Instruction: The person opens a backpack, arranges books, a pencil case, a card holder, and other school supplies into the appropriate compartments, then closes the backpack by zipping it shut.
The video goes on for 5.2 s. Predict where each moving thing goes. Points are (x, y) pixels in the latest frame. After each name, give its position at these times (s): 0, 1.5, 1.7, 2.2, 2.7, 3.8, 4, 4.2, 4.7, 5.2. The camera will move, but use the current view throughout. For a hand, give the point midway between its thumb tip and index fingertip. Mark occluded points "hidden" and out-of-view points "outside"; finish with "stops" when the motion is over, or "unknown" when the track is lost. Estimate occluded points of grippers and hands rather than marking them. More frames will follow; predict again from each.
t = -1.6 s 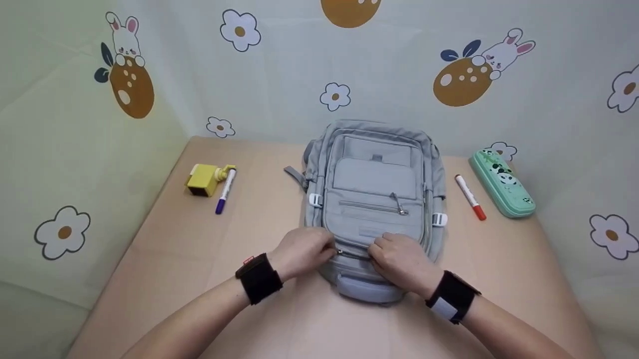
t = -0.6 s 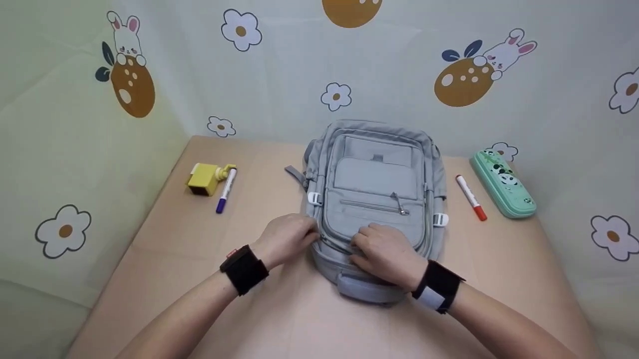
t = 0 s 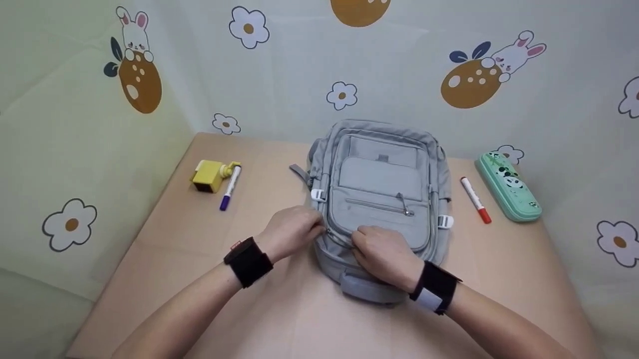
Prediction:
left hand: (317, 231) (318, 193) (316, 183) (314, 167) (318, 175) (338, 237) (334, 227) (333, 212) (346, 181) (345, 167)
right hand: (352, 250) (339, 244) (339, 245) (338, 246) (369, 260) (402, 252) (408, 240) (415, 225) (435, 183) (432, 184)

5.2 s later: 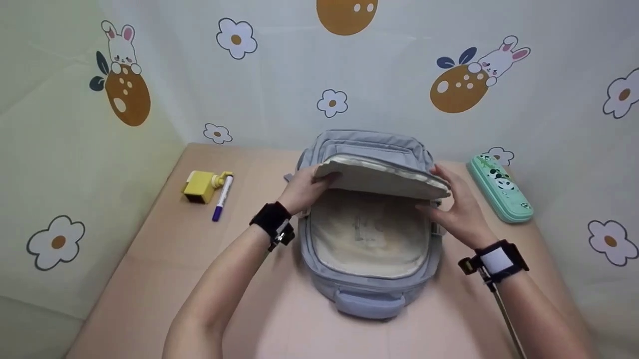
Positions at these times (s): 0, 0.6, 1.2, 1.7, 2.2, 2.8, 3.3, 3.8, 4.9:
mint green panda pencil case: (500, 187) (500, 187) (500, 187) (496, 182) (494, 184) (498, 147) (388, 218) (388, 218) (395, 205)
left hand: (337, 175) (331, 177) (317, 178) (319, 177) (321, 179) (322, 177) (322, 170) (325, 167) (329, 169)
right hand: (423, 189) (412, 187) (416, 188) (497, 185) (501, 204) (504, 172) (413, 233) (399, 236) (395, 218)

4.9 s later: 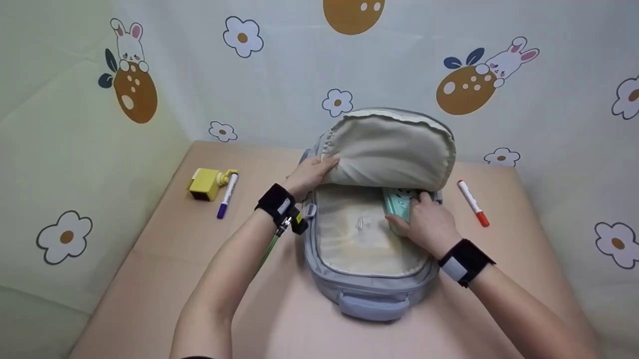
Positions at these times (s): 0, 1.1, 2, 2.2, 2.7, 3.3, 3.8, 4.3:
yellow crank pencil sharpener: (207, 183) (207, 183) (207, 183) (207, 183) (208, 177) (227, 162) (333, 203) (365, 207)
left hand: (334, 167) (328, 167) (237, 165) (217, 171) (204, 188) (223, 168) (329, 205) (360, 208)
right hand: (399, 217) (419, 176) stops

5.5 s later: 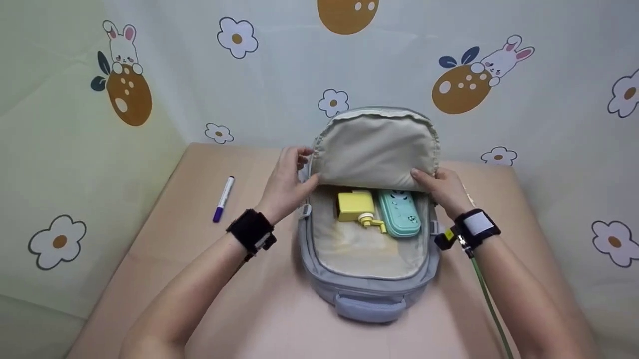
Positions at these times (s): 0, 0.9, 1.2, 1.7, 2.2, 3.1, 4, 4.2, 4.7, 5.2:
left hand: (315, 169) (317, 196) (318, 214) (316, 229) (318, 233) (335, 247) (385, 250) (383, 254) (308, 202) (307, 201)
right hand: (411, 178) (425, 199) (425, 215) (425, 234) (422, 238) (411, 253) (398, 236) (364, 220) (322, 198) (319, 199)

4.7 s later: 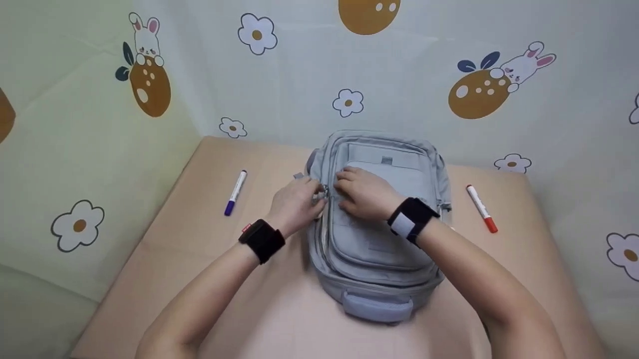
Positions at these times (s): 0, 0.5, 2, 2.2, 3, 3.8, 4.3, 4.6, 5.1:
left hand: (320, 200) (319, 199) (313, 208) (315, 208) (316, 212) (314, 231) (315, 231) (315, 236) (320, 254)
right hand: (334, 196) (331, 197) (335, 216) (334, 239) (340, 255) (362, 254) (383, 267) stops

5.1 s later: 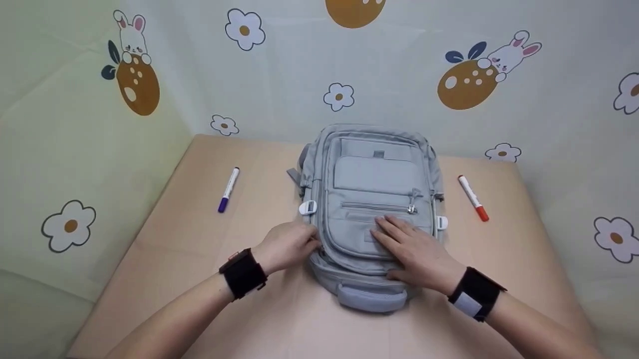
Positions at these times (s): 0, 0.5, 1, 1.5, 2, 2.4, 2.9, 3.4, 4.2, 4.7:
left hand: (314, 247) (311, 236) (313, 245) (337, 267) (338, 267) (339, 269) (372, 276) (368, 277) (329, 257) (330, 254)
right hand: (375, 257) (400, 250) (400, 249) (400, 249) (422, 238) (421, 238) (421, 237) (421, 238) (420, 238) (370, 276)

